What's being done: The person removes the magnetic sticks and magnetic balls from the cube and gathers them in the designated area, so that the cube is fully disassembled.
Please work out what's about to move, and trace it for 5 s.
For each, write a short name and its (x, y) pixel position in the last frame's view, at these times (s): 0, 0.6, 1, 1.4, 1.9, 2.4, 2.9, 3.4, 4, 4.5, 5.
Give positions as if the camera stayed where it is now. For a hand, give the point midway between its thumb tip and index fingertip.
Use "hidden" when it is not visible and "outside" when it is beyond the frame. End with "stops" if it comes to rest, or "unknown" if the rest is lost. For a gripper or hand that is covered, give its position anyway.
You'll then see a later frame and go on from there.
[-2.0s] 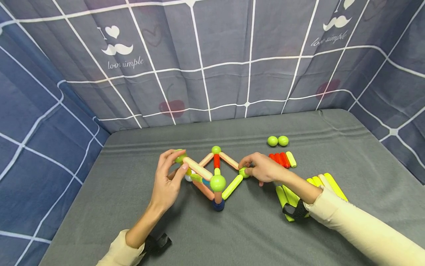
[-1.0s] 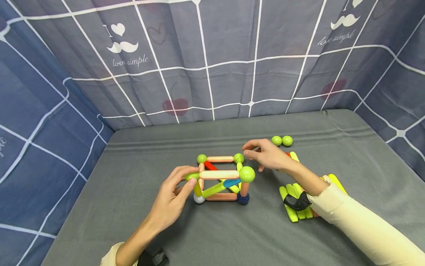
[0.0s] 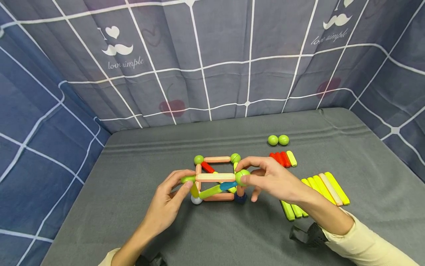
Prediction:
green magnetic ball: (243, 177) (244, 180) (244, 175) (247, 173) (258, 167) (271, 157) (289, 146) (302, 134) (294, 138) stops
long peach magnetic stick: (216, 177) (216, 178) (216, 176) (219, 176) (212, 178) (211, 184) (212, 185) (211, 188) (213, 186) stops
right hand: (236, 179) (238, 181) (239, 176) (241, 175) (253, 167) (268, 155) (288, 145) (300, 131) (293, 137) (296, 135) (284, 143)

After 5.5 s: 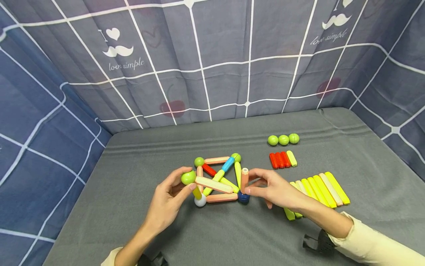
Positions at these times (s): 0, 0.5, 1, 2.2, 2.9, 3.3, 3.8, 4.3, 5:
long peach magnetic stick: (244, 180) (246, 176) (254, 178) (346, 183) (345, 187) stops
long peach magnetic stick: (214, 185) (213, 185) (214, 185) (214, 185) (214, 184) (214, 185) (214, 185) (214, 185) (230, 178)
right hand: (242, 188) (242, 186) (250, 187) (338, 174) (339, 176) (321, 171) (242, 185) (213, 191) (227, 181)

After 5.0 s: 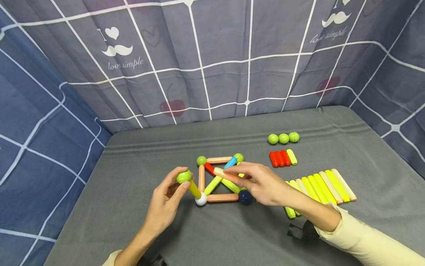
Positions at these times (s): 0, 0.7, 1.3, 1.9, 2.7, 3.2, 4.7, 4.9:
long peach magnetic stick: (230, 177) (277, 171) (336, 176) (350, 179) (350, 182) hidden (348, 181) (348, 181)
left hand: (188, 179) (191, 182) (192, 181) (192, 180) (189, 177) (193, 185) (199, 191) (198, 189)
right hand: (227, 180) (275, 172) (332, 169) (348, 175) (346, 174) (307, 168) (229, 171) (228, 173)

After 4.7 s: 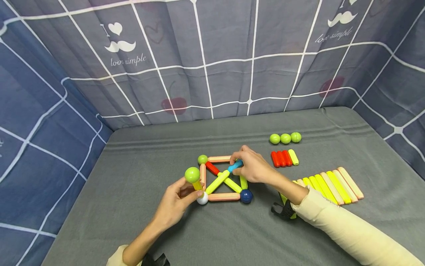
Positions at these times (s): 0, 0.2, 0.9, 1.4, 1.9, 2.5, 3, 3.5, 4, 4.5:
short blue magnetic stick: (235, 166) (235, 167) (249, 167) (295, 159) (303, 154) (300, 157) stops
long lime magnetic stick: (217, 182) (217, 182) (217, 182) (217, 182) (217, 182) (217, 182) (217, 182) (217, 182) (218, 184) (228, 185)
right hand: (231, 171) (229, 172) (248, 163) (287, 151) (298, 150) (296, 151) (287, 150) (234, 175) (222, 181) (232, 184)

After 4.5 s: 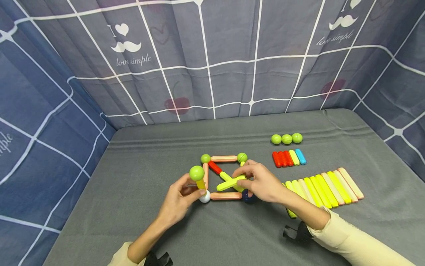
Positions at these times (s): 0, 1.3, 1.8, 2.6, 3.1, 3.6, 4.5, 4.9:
long lime magnetic stick: (230, 183) (342, 173) (358, 178) (357, 183) stops
right hand: (234, 183) (343, 155) (352, 164) (355, 170) (356, 173) (343, 166) (207, 175) (192, 182)

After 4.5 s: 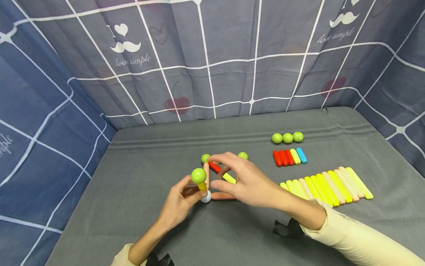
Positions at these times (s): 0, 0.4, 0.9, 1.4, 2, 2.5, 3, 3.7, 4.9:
green magnetic ball: (199, 176) (199, 177) (200, 178) (221, 159) (266, 134) stops
right hand: (207, 174) (192, 182) (192, 186) (213, 160) (263, 134) (264, 136) (265, 138) (266, 138) (203, 185)

